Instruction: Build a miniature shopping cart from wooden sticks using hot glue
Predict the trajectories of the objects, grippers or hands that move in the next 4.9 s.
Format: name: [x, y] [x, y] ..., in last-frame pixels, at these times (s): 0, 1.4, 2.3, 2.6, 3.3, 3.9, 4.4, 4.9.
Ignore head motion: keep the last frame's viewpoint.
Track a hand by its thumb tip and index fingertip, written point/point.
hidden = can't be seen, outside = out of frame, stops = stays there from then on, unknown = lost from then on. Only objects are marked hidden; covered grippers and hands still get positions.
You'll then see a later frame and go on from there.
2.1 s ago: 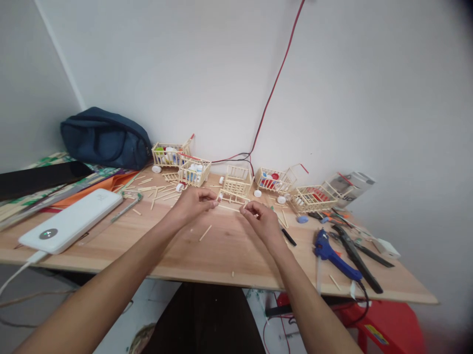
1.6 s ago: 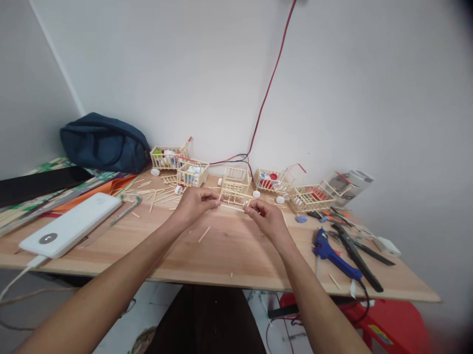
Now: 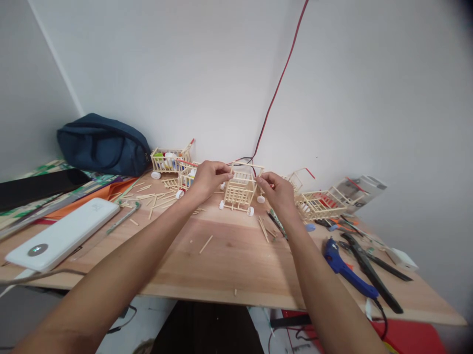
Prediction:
left hand: [233, 177]/[233, 176] [231, 184]/[232, 182] [232, 184]/[232, 183] [233, 184]/[233, 183] [231, 184]/[232, 183] [230, 185]/[231, 183] [230, 187]/[231, 182] [234, 187]/[232, 183]

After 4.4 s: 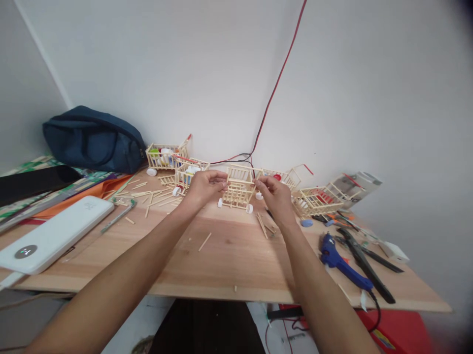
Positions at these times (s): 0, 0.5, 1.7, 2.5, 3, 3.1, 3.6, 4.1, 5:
wooden stick handle frame: [242, 175] [244, 176] [243, 175] [243, 175] [243, 175] [242, 176] [241, 184] stops

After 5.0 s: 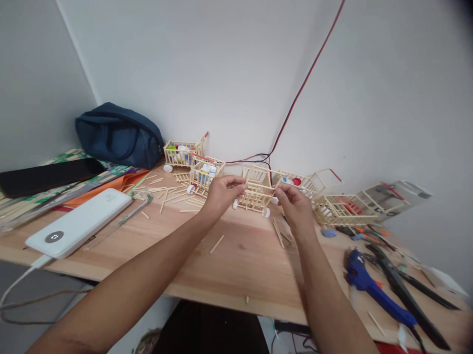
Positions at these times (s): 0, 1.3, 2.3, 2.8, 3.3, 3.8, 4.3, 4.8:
wooden stick handle frame: [260, 189] [262, 181] [263, 181] [263, 181] [263, 180] stops
left hand: [250, 187]/[249, 183] [252, 186]/[250, 182] [254, 187]/[250, 182] [251, 187]/[249, 183] [252, 188]/[249, 183] [245, 183]/[244, 181] [236, 177]/[242, 182] [242, 191]/[242, 190]

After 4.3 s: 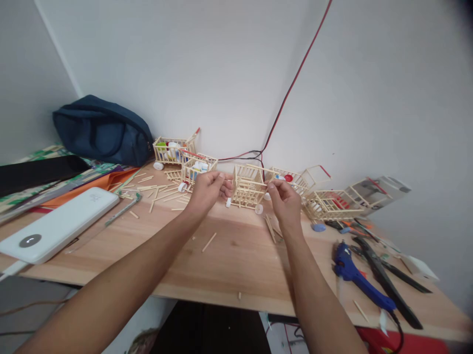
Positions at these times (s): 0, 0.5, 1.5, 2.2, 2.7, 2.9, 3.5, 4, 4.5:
wooden stick handle frame: [251, 175] [251, 176] [254, 172] [258, 178] [249, 216] [248, 218] [253, 199] [257, 175] [255, 175]
left hand: [228, 175]/[234, 179] [233, 189]/[234, 187] [240, 186]/[241, 186] [238, 173]/[241, 174] [241, 219]/[241, 215] [240, 221]/[238, 219] [240, 199]/[240, 197] [241, 174]/[244, 173] [239, 175]/[243, 173]
right hand: [270, 185]/[266, 186] [270, 185]/[266, 185] [271, 183]/[268, 183] [279, 191]/[276, 192] [268, 223]/[264, 225] [265, 226]/[262, 228] [272, 207]/[268, 206] [276, 184]/[272, 183] [273, 182]/[269, 181]

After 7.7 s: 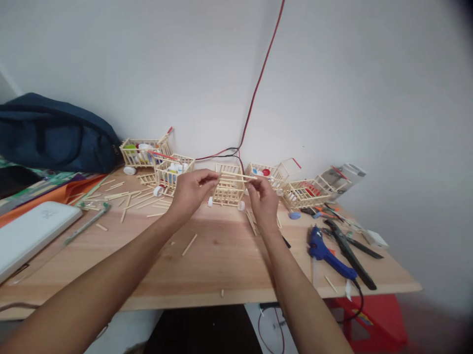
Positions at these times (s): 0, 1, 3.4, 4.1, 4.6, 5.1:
wooden stick handle frame: [233, 178] [233, 177] [228, 160] [224, 158] [223, 161] [224, 162]
blue hot glue gun: [323, 252] [323, 252] [347, 230] [273, 200] [265, 200] [257, 200]
left hand: [218, 182]/[222, 179] [218, 181]/[223, 179] [216, 171]/[215, 170] [216, 173]/[214, 173] [215, 174]/[209, 173] [215, 173]/[213, 174]
right hand: [250, 184]/[248, 181] [250, 186]/[247, 181] [327, 244]/[319, 245] [260, 212]/[254, 207] unknown

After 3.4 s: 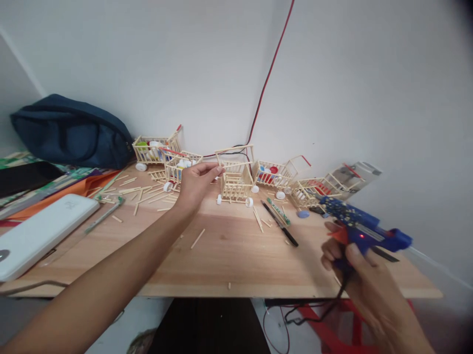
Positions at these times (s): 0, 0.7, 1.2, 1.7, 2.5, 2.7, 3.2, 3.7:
blue hot glue gun: [358, 228] [280, 196] [271, 196] [263, 196] [256, 197] stops
right hand: [336, 241]/[327, 243] [267, 208]/[261, 203] unknown

